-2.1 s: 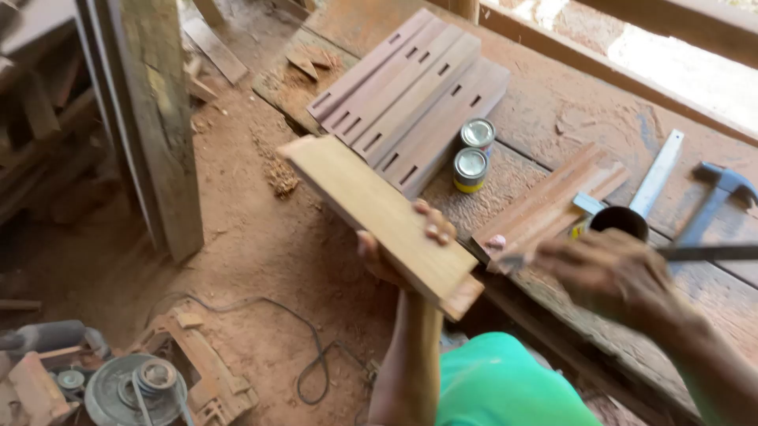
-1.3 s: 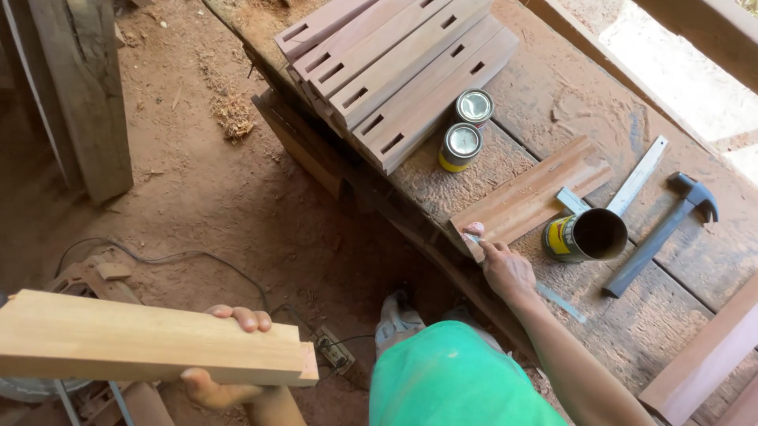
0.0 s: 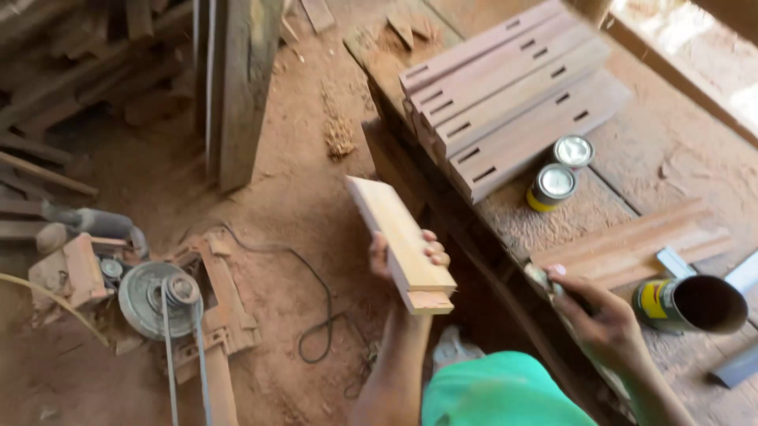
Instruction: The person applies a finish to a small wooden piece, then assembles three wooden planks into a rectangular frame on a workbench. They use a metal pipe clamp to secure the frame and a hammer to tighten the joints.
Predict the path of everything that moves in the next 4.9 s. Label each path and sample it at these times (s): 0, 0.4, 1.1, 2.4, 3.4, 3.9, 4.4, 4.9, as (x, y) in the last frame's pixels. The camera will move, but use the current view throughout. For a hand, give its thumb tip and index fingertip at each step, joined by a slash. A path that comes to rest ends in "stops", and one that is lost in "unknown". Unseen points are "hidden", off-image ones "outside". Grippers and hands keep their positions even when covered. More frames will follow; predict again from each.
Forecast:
pale wooden rail with tenons: (400, 243) (454, 246) (462, 250) (465, 245) (469, 249) (458, 242) (455, 241) (433, 244)
thin metal spreading blade: (580, 334) (589, 334) (603, 331) (621, 299) (613, 309) (600, 311) (607, 305) (595, 320)
left hand: (377, 239)/(425, 231) (422, 236)/(471, 227) (433, 233)/(484, 238) (444, 233)/(469, 223) (441, 235)/(490, 241) (438, 237)/(481, 235) (433, 238)/(468, 219) (403, 239)/(457, 225)
right hand: (557, 304)/(553, 279) (537, 312)/(541, 299) (545, 320)/(536, 304) (562, 286)/(558, 274) (532, 301)/(526, 289) (529, 309)/(526, 292) (551, 281)/(554, 282) (544, 293)/(556, 290)

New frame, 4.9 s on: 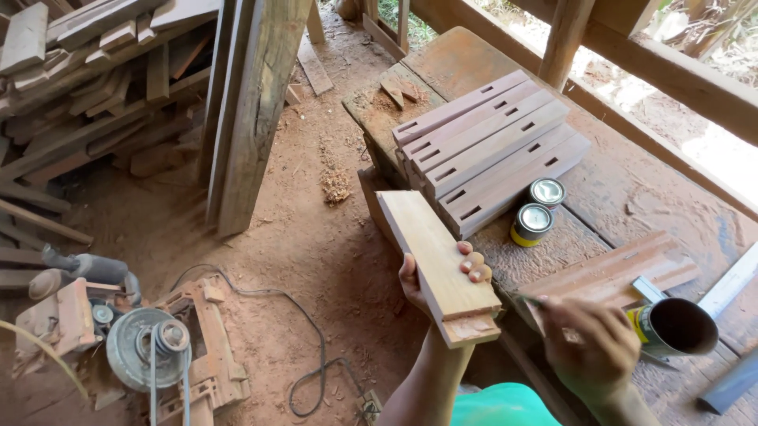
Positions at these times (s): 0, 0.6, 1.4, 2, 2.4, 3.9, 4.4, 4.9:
pale wooden rail with tenons: (437, 264) (363, 242) (416, 288) (495, 275) (698, 424) outside outside outside
thin metal spreading blade: (592, 330) (635, 294) (632, 331) (598, 319) stops
left hand: (409, 260)/(460, 246) (375, 286)/(409, 239) (440, 322)/(439, 283) (502, 314)/(507, 306) outside/(701, 404) outside/(655, 406) outside outside
right hand: (543, 309)/(555, 304) (614, 286)/(622, 255) (610, 304)/(606, 295) (620, 349)/(628, 341) outside outside outside outside

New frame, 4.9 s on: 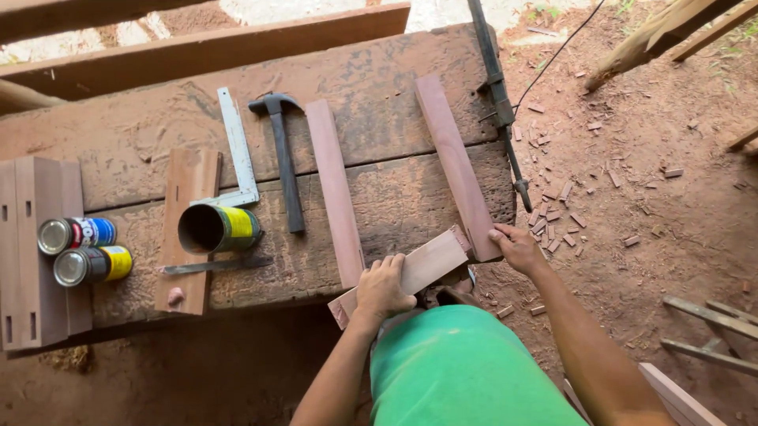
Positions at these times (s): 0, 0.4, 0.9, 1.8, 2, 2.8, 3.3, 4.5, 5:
pale wooden rail with tenons: (400, 277) (414, 280) (419, 273) (439, 265) (435, 259) (436, 259) (433, 256) (435, 244) (434, 246)
pinkish wooden plank: (335, 194) (335, 194) (335, 194) (335, 194) (335, 194) (335, 194) (335, 194) (318, 193) (314, 195)
darker reddish wooden plank: (457, 168) (460, 162) (464, 163) (477, 164) (482, 163) (480, 163) (482, 164) (475, 155) (475, 155)
left hand: (409, 300)/(401, 259) (420, 305)/(411, 264) (425, 296)/(423, 253) (443, 285)/(442, 243) (437, 280)/(440, 239) (438, 282)/(442, 239) (434, 278)/(439, 235) (355, 227)/(335, 217) (353, 230)/(338, 219)
right hand: (494, 235)/(492, 228) (496, 233)/(494, 227) (501, 233)/(499, 228) (516, 238)/(513, 226) (513, 266)/(516, 226) (491, 265)/(519, 227) (487, 263)/(519, 226) (458, 262)/(439, 222) (457, 263)/(437, 224)

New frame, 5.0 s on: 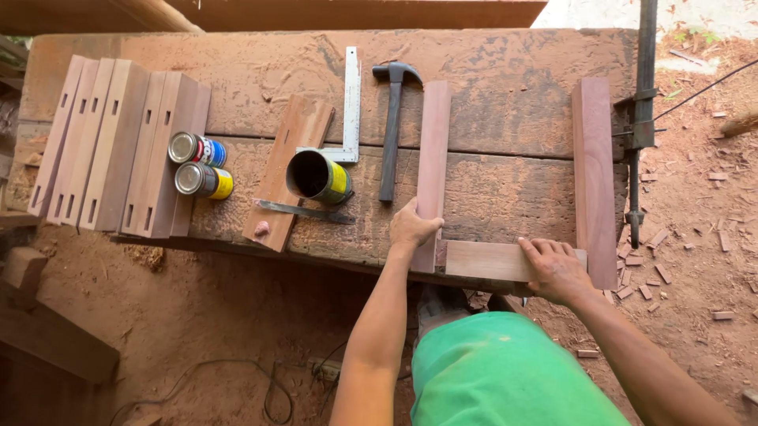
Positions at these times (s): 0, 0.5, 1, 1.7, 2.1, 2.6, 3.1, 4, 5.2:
pale wooden rail with tenons: (513, 262) (505, 261) (509, 263) (489, 263) (494, 261) (499, 259) (500, 260) (489, 276) (489, 276)
pinkish wooden plank: (430, 176) (435, 178) (443, 177) (440, 170) (444, 166) (439, 162) (433, 163) (445, 166) (439, 194)
darker reddish wooden plank: (595, 182) (595, 182) (595, 182) (587, 194) (593, 191) (589, 183) (586, 181) (596, 204) (596, 204)
metal pipe clamp: (643, 106) (643, 106) (643, 106) (643, 106) (643, 106) (643, 106) (643, 106) (643, 106) (724, 0)
left hand: (440, 221)/(425, 206) (445, 218)/(425, 209) (457, 282)/(416, 242) (438, 274)/(407, 236) (443, 275)/(411, 236) (434, 258)/(418, 240) (443, 251)/(420, 247) (447, 257)/(415, 240) (438, 361)/(410, 358)
right hand: (532, 286)/(523, 240) (518, 285)/(511, 240) (600, 272)/(592, 272) (538, 297)/(581, 282) (544, 291)/(585, 281) (546, 290)/(577, 286) (551, 282)/(586, 279) (669, 225)/(663, 233) (698, 78)/(693, 90)

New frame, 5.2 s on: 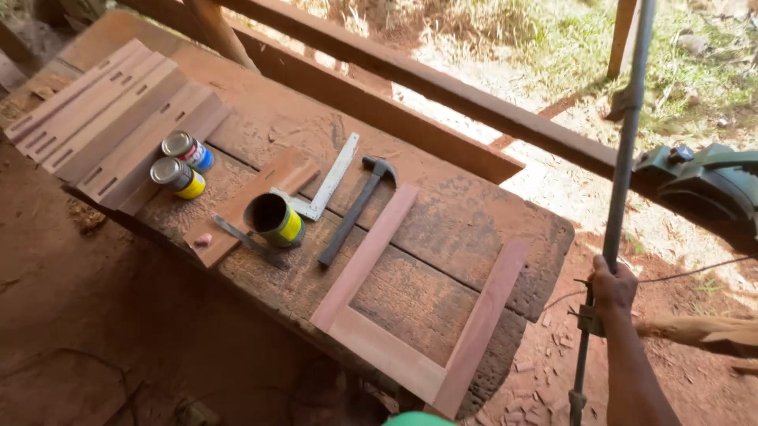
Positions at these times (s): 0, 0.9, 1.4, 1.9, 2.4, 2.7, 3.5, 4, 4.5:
metal pipe clamp: (617, 207) (361, 331) (365, 317) (401, 335) stops
left hand: (300, 394)/(278, 382) (403, 349)/(402, 350) (395, 329)/(395, 329) (403, 322)/(397, 325) (405, 319)/(396, 321) (404, 320)/(394, 321) (405, 320)/(396, 322) (402, 319)/(394, 320) (398, 320)/(392, 321)
right hand: (599, 256)/(595, 264) (442, 396)/(449, 389) (446, 386)/(446, 360) (457, 394)/(458, 362) outside outside/(431, 407) (407, 412)/(428, 380) (394, 420)/(393, 411) outside

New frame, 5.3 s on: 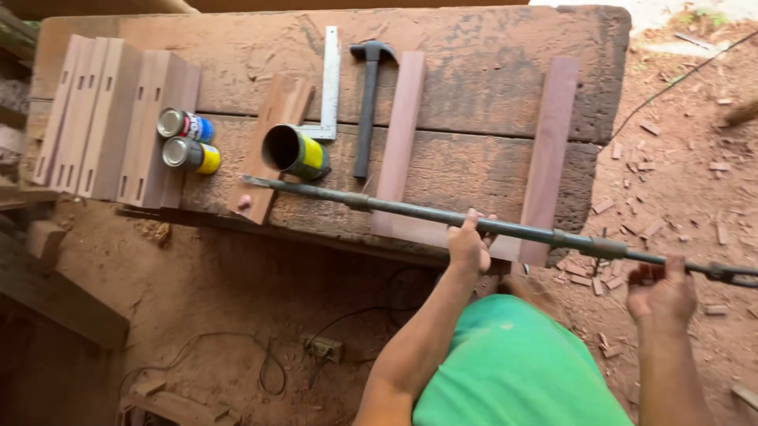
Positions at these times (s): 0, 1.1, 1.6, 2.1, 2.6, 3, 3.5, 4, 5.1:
metal pipe clamp: (515, 231) (475, 233) (486, 245) (489, 245) (478, 241) (474, 239) (458, 239) (472, 246) (481, 243)
left hand: (470, 213)/(468, 217) (463, 218)/(453, 220) (468, 230)/(454, 230) (470, 231)/(457, 230) (467, 227)/(454, 229) (466, 228)/(454, 230) (466, 232)/(456, 233) (466, 235)/(451, 236) (456, 234)/(448, 235)
right hand: (681, 261)/(676, 260) (654, 261)/(660, 263) (648, 267)/(652, 272) (663, 263)/(663, 265) (614, 270)/(644, 265) (535, 261)/(539, 237) (629, 267)/(610, 273) (639, 262)/(630, 260) (645, 264)/(638, 261)

